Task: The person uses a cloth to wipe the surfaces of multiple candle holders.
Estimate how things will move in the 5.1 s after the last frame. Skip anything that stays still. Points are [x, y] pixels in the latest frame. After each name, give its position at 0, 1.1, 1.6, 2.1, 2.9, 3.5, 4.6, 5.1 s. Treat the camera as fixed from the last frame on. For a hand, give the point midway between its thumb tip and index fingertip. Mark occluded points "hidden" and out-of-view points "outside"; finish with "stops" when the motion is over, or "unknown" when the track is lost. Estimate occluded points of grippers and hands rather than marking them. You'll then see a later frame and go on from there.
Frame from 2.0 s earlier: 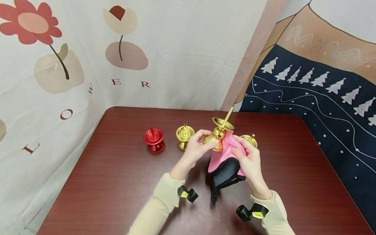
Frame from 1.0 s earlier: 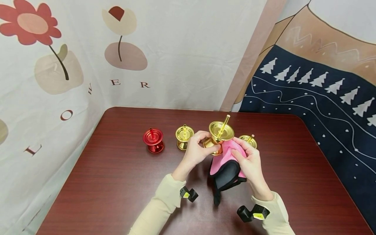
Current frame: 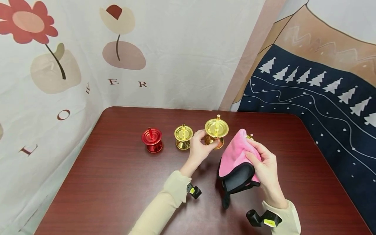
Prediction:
pink cloth with black trim: [237, 163] [250, 166] [251, 167] [250, 168] [249, 167] [247, 167] [244, 166] [243, 166]
left hand: [211, 138] [212, 140] [211, 141] [211, 143] [210, 143] [205, 144] [183, 148] [177, 143]
right hand: [241, 146] [257, 149] [256, 151] [255, 151] [254, 150] [253, 150] [249, 149] [248, 149]

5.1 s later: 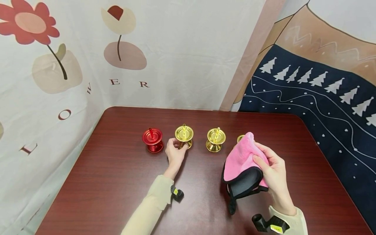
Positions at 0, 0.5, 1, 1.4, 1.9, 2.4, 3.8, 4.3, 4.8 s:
gold candle holder: [184, 136] [184, 137] [184, 137] [184, 137] [184, 137] [186, 137] [199, 139] [205, 143] [206, 141]
pink cloth with black trim: [244, 166] [244, 166] [243, 166] [243, 167] [243, 166] [243, 167] [229, 162] [223, 159] [225, 155]
left hand: [177, 143] [177, 142] [179, 142] [179, 142] [179, 142] [181, 142] [191, 146] [196, 148] [197, 146]
right hand: [248, 149] [248, 149] [247, 149] [247, 149] [247, 150] [247, 150] [236, 145] [229, 143] [229, 142]

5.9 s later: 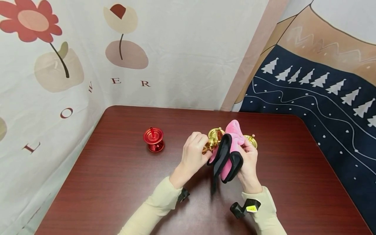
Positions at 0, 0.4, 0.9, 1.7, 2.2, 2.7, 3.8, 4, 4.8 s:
gold candle holder: [210, 144] [210, 142] [209, 142] [207, 139] [210, 134] [210, 133] [209, 138] [209, 137] [209, 140]
pink cloth with black trim: [228, 153] [233, 151] [226, 154] [233, 152] [219, 152] [220, 154] [226, 156] [223, 156] [230, 151]
left hand: [202, 147] [199, 146] [200, 144] [199, 143] [200, 138] [200, 138] [199, 142] [199, 141] [202, 146]
right hand: [230, 139] [238, 137] [225, 143] [236, 142] [222, 140] [222, 140] [226, 146] [224, 147] [229, 143]

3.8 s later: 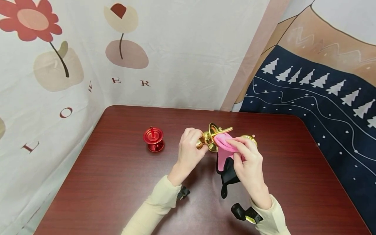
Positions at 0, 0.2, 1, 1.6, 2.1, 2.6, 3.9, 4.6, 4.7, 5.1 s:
gold candle holder: [209, 138] [209, 137] [209, 141] [209, 139] [208, 138] [207, 138] [216, 144] [213, 136] [213, 136] [218, 135]
pink cloth with black trim: [226, 157] [224, 156] [230, 151] [230, 154] [228, 156] [226, 159] [230, 154] [219, 163] [220, 162] [223, 161]
left hand: [199, 142] [199, 141] [202, 146] [202, 145] [200, 144] [198, 144] [207, 152] [205, 144] [206, 144] [209, 148]
right hand: [226, 146] [225, 147] [229, 144] [229, 144] [230, 144] [223, 147] [230, 139] [224, 145] [223, 145] [226, 142]

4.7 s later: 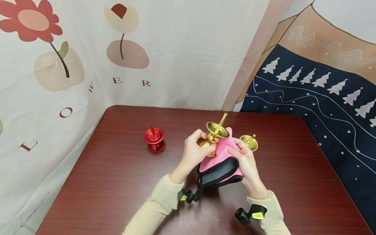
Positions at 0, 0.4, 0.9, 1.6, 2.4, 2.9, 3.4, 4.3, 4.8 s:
gold candle holder: [214, 136] [219, 134] [221, 134] [223, 131] [220, 127] [215, 126] [215, 125] [219, 129] [215, 126]
pink cloth with black trim: [221, 162] [223, 161] [225, 161] [224, 158] [220, 159] [218, 155] [219, 155] [218, 163] [219, 165]
left hand: [206, 144] [210, 148] [212, 148] [209, 142] [205, 137] [201, 136] [200, 135] [201, 138] [198, 136]
right hand: [223, 145] [226, 142] [229, 142] [231, 140] [224, 145] [216, 144] [218, 145] [219, 140] [218, 145]

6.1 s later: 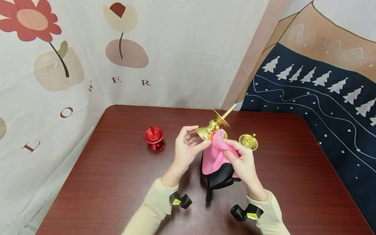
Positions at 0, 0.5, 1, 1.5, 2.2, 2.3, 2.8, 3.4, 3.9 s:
gold candle holder: [214, 125] [218, 128] [211, 124] [212, 126] [213, 125] [211, 124] [212, 128] [209, 132] [207, 134]

